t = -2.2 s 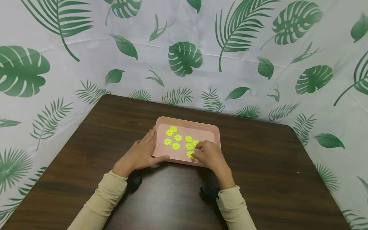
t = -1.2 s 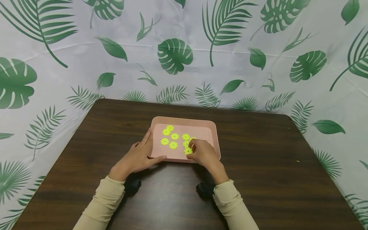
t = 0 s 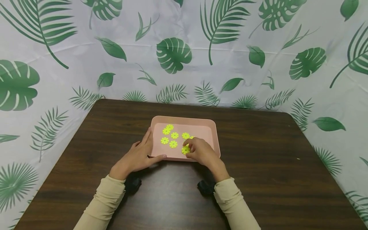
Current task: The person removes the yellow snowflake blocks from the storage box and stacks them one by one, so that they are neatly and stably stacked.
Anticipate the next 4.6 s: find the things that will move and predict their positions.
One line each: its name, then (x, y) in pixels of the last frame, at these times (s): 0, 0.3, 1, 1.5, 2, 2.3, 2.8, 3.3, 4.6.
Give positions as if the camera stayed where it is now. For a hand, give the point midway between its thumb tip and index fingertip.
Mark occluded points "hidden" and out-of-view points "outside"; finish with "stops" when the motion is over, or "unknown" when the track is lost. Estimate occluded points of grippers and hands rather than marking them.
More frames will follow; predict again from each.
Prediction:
yellow snowflake block: (185, 150) (184, 150) (187, 146) (208, 135) (230, 134) (240, 135) (244, 142) (245, 146) (242, 147)
right hand: (186, 151) (184, 151) (188, 148) (208, 137) (231, 135) (240, 136) (245, 142) (245, 147) (236, 132)

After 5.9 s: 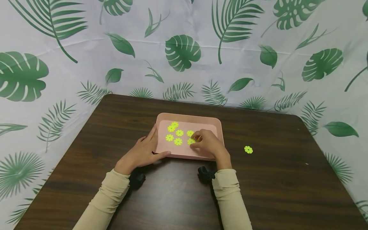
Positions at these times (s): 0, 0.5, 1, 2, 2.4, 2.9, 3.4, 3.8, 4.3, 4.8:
yellow snowflake block: (191, 142) (191, 142) (191, 142) (191, 139) (196, 138) (205, 136) (212, 137) (221, 135) (240, 140) (252, 146)
right hand: (192, 142) (192, 143) (191, 143) (192, 140) (197, 140) (205, 139) (212, 139) (222, 136) (242, 140) (252, 147)

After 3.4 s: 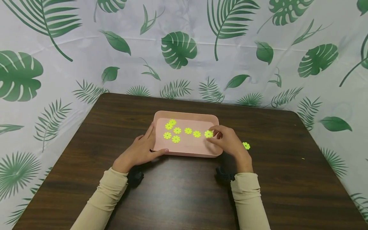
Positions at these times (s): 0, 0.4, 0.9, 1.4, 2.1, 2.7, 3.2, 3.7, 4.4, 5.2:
yellow snowflake block: (209, 134) (218, 132) (237, 137) (249, 143) (246, 144) stops
right hand: (210, 136) (219, 133) (239, 137) (249, 143) (247, 145) (247, 145) (247, 145) (248, 141) (231, 127) (204, 125)

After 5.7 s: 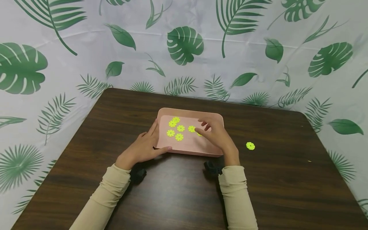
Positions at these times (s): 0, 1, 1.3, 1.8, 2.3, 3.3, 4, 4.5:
yellow snowflake block: (200, 134) (200, 131) (200, 131) (200, 132) (200, 130) (213, 128) (231, 130) (246, 134)
right hand: (199, 126) (201, 131) (201, 132) (201, 133) (201, 132) (214, 130) (232, 131) (246, 135)

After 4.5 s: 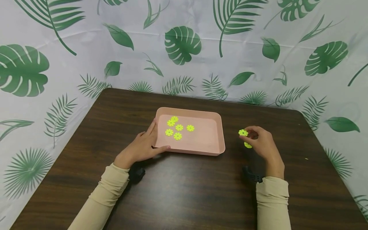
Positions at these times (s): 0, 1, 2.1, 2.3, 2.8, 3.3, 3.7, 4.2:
yellow snowflake block: (243, 133) (250, 142) stops
right hand: (244, 133) (252, 142) (250, 144) (250, 144) (251, 144) (251, 143) (251, 137) (241, 131)

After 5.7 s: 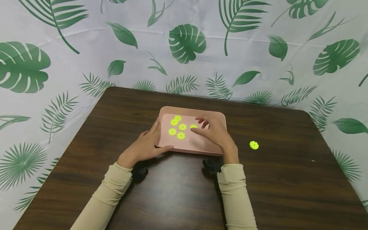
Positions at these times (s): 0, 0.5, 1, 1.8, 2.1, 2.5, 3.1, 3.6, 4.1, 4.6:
yellow snowflake block: (181, 135) (181, 135) (181, 136) (181, 137) (181, 137) (182, 138) (186, 138) (196, 133) (210, 131) (229, 132)
right hand: (195, 125) (184, 134) (182, 138) (181, 138) (181, 139) (182, 139) (186, 140) (196, 134) (210, 134) (230, 134)

